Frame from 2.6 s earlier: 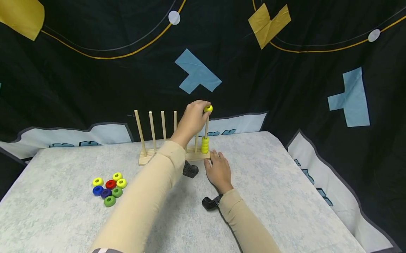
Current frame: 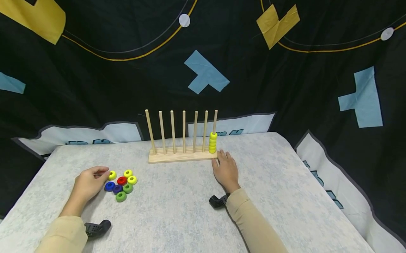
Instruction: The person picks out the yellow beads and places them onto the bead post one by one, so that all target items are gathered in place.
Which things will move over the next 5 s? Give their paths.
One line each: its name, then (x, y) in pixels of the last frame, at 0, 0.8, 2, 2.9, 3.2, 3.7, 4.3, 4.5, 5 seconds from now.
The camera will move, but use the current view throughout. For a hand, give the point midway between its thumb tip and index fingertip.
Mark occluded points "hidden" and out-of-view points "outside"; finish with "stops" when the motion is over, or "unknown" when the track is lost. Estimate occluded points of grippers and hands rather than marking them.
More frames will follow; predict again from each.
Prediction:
yellow bead: (112, 175) (112, 169) (198, 120) (216, 108) (217, 115) (214, 131) stops
left hand: (106, 170) (112, 167) (195, 121) (213, 108) (213, 110) (216, 115) (191, 153) (172, 162) (136, 174)

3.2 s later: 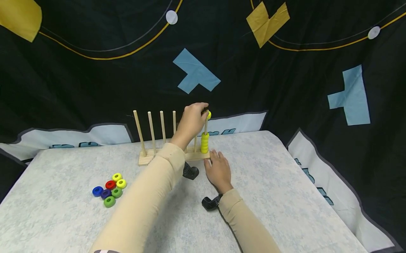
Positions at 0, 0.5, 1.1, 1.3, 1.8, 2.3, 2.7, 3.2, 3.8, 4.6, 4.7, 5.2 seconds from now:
yellow bead: (209, 115) (206, 132) stops
yellow bead: (121, 183) (121, 183) (121, 183) (121, 183) (121, 183) (122, 184) (126, 183) (137, 173) (180, 139) (207, 111) stops
left hand: (204, 110) (207, 115) (182, 155) (163, 165) (125, 177) (120, 183) (123, 182) (134, 172) (177, 140) (203, 111) stops

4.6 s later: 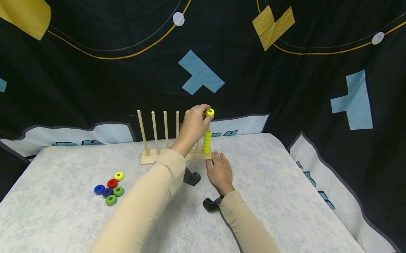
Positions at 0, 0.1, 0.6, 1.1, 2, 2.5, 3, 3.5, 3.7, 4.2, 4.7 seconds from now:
yellow bead: (210, 112) (211, 111) (212, 111) (209, 129) stops
yellow bead: (119, 176) (119, 176) (119, 176) (119, 176) (119, 176) (119, 176) (119, 175) (129, 169) (138, 163) (172, 141) (201, 120)
left hand: (207, 112) (208, 111) (208, 111) (207, 110) (175, 162) (119, 171) (116, 174) (126, 167) (136, 161) (170, 141) (199, 120)

